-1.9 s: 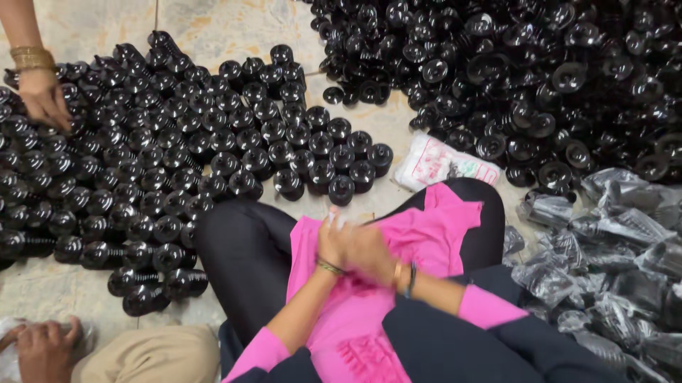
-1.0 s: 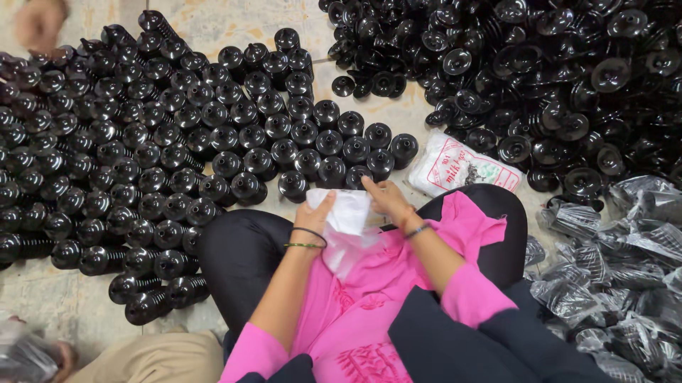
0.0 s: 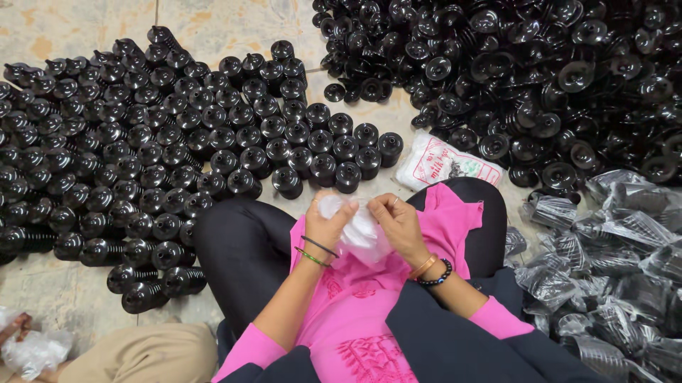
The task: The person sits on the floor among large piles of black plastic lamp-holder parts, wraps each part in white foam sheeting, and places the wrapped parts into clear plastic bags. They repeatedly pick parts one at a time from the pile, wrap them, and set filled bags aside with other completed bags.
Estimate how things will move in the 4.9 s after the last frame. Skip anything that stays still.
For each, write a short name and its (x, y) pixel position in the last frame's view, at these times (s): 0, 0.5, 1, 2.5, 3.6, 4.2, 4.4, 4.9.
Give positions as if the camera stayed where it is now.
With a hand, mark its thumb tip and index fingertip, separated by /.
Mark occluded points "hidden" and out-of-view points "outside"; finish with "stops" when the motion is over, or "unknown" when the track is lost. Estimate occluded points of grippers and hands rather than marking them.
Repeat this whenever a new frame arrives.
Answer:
bunch of clear plastic bags: (357, 227) (364, 238) (330, 272) (342, 216) (321, 227) (365, 275) (363, 274) (357, 267)
stack of black plastic parts: (347, 177) (347, 177) (347, 177) (347, 177) (367, 176) (384, 242) (377, 242) (369, 232)
clear plastic bag: hidden (374, 231) (368, 260) (352, 202) (367, 181) (382, 237) (376, 238) (368, 230)
left hand: (353, 201)/(343, 198) (359, 214)/(359, 216) (326, 245)/(341, 250) (337, 185)/(333, 192) (339, 215)/(328, 210) (379, 243)/(369, 238) (372, 238)/(358, 236) (360, 227)/(355, 231)
right hand: (374, 203)/(371, 209) (382, 198)/(381, 204) (391, 234)/(390, 241) (356, 171)/(364, 186) (416, 207)/(418, 204) (382, 226)/(379, 221) (376, 251)/(369, 218) (371, 240)/(377, 236)

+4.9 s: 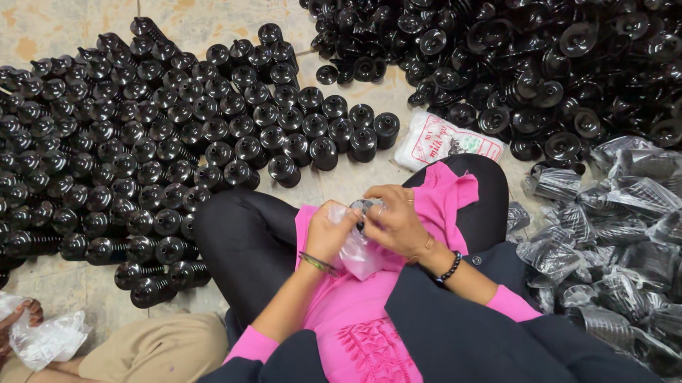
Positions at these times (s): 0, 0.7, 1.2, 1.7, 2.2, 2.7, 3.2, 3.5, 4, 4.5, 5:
bunch of clear plastic bags: (356, 250) (356, 250) (355, 244) (348, 241) (361, 250) (359, 246) (352, 249) (361, 237) (357, 247) (356, 242) (343, 229)
stack of black plastic parts: (364, 215) (370, 216) (360, 209) (359, 205) (366, 220) (365, 214) (365, 219) (370, 219) (368, 213) (374, 203) hidden
clear plastic bag: (364, 213) (371, 217) (362, 210) (361, 206) (366, 221) (366, 214) (366, 220) (370, 221) (368, 214) (376, 204) hidden
left hand: (356, 211)/(351, 215) (359, 210)/(362, 215) (354, 209)/(348, 209) (352, 198)/(354, 200) (365, 218)/(357, 221) (362, 222)/(358, 221) (363, 214)/(357, 214) (357, 229)/(365, 215) (358, 213)/(356, 213) (353, 208)/(351, 204) (307, 181)/(325, 182)
right hand: (367, 223)/(374, 219) (367, 217)/(366, 206) (373, 208)/(372, 206) (373, 228)/(367, 222) (370, 214)/(368, 210) (369, 221)/(365, 216) (368, 223)/(369, 218) (371, 217)/(373, 218) (371, 219)/(371, 211) (399, 203)/(396, 198) (533, 249)/(546, 233)

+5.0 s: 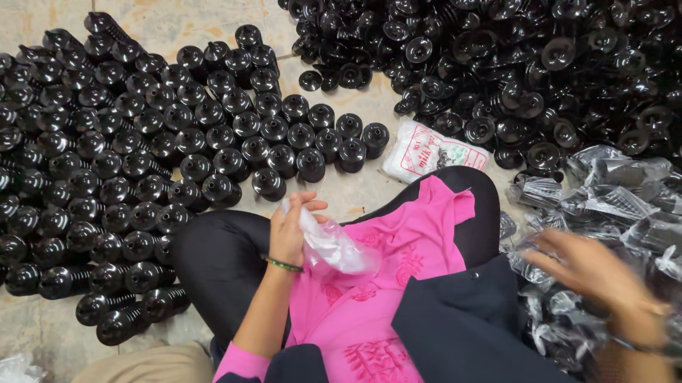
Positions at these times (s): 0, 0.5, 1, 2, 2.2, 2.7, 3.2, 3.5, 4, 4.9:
bunch of clear plastic bags: (334, 245) (337, 244) (344, 208) (351, 245) (349, 244) (344, 275) (313, 322) (342, 242) (346, 217) (311, 229)
stack of black plastic parts: (352, 154) (350, 167) (352, 187) stops
clear plastic bag: hidden hidden hidden (354, 230) (355, 232) (365, 255) (363, 304) (351, 193) (342, 191) (348, 188)
left hand: (294, 196)/(312, 195) (303, 198)/(320, 199) (318, 182)/(333, 181) (343, 206)/(335, 226) (339, 220)/(339, 225) (337, 242)/(341, 251) (333, 300)/(328, 312) (339, 191)/(342, 190) (328, 197)/(323, 192) (324, 196)/(322, 202)
right hand: (522, 259)/(532, 241) (346, 157)/(349, 159) (355, 215)/(354, 193) (363, 204)/(363, 207) (364, 206)/(365, 210) (372, 212)/(371, 216) (415, 300)/(410, 295) (367, 168)/(370, 169) (353, 193)/(350, 185) (396, 205)/(395, 198)

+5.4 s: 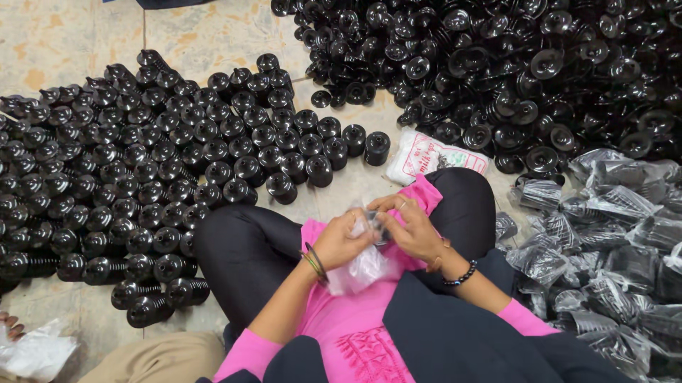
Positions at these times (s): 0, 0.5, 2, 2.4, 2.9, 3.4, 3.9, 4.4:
bunch of clear plastic bags: (357, 266) (358, 238) (351, 267) (353, 263) (350, 248) (347, 263) (357, 257) (348, 255)
stack of black plastic parts: (377, 227) (370, 226) (362, 228) (370, 236) (358, 231) (359, 237) (368, 229) (363, 217)
clear plastic bag: (376, 224) (368, 225) (363, 229) (369, 236) (358, 230) (359, 236) (367, 229) (364, 217)
left hand: (376, 233)/(366, 230) (362, 226)/(354, 227) (362, 235)/(354, 236) (367, 237)/(358, 235) (355, 225)/(348, 227) (359, 233)/(350, 231) (355, 226)/(349, 225) (347, 221)/(339, 224)
right hand: (380, 217)/(380, 214) (366, 228)/(366, 223) (368, 230)/(366, 225) (368, 222)/(365, 220) (360, 228)/(366, 225) (363, 235)/(365, 233) (366, 226)/(366, 214) (379, 212)/(381, 212)

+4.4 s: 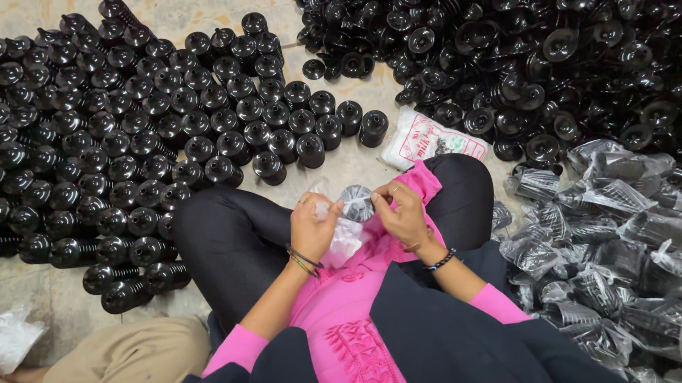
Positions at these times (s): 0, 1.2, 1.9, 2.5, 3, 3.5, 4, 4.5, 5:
bunch of clear plastic bags: (340, 240) (352, 240) (352, 237) (349, 238) (352, 243) (348, 242) (331, 227) (319, 239) (333, 235)
stack of black plastic parts: (357, 203) (362, 222) (362, 222) (369, 217) (366, 214) (369, 209) hidden hidden hidden
stack of black plastic parts: (373, 128) (373, 128) (373, 128) (373, 128) (373, 128) (373, 128) (373, 128) (358, 151) (359, 154)
clear plastic bag: (357, 202) (361, 220) (361, 221) (368, 215) (365, 208) (369, 207) hidden hidden hidden
left hand: (340, 206)/(330, 208) (356, 222)/(355, 219) (357, 219)/(356, 212) (354, 206)/(351, 208) (358, 208)/(353, 210) (347, 205)/(344, 204) (315, 182)/(323, 184) (300, 204)/(308, 206) (336, 194)/(336, 198)
right hand: (374, 197)/(376, 197) (363, 222)/(363, 215) (364, 217)/(367, 216) (367, 211)/(365, 203) (374, 205)/(372, 204) (389, 199)/(385, 198) (500, 223)/(509, 209) (350, 160)/(359, 131) (345, 164)/(360, 124)

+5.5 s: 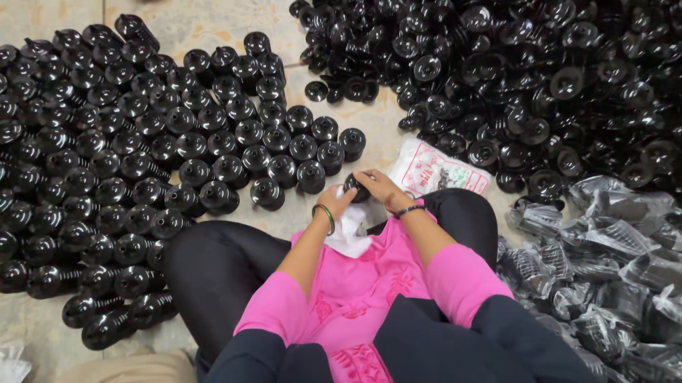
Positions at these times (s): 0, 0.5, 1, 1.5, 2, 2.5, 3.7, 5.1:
bunch of clear plastic bags: (347, 229) (346, 219) (352, 246) (348, 250) (334, 300) (322, 256) (325, 237) (339, 270)
stack of black plastic parts: (357, 186) (354, 184) (354, 184) (354, 184) (354, 184) (354, 184) (358, 239) (359, 237)
clear plastic bag: hidden hidden (359, 218) (355, 227) (361, 261) (357, 215) (355, 237) (356, 229)
left hand: (355, 188)/(347, 187) (341, 199)/(337, 184) (346, 224)/(342, 218) (341, 219)/(340, 218) (338, 254)/(344, 266) (329, 202)/(330, 203) (335, 193)/(337, 194) (349, 228)/(341, 232)
right hand: (347, 168)/(350, 170) (354, 205)/(354, 201) (368, 211)/(368, 220) (365, 220)/(361, 219) (371, 229)/(371, 235) (378, 189)/(381, 193) (379, 192)/(375, 188) (368, 245)/(369, 241)

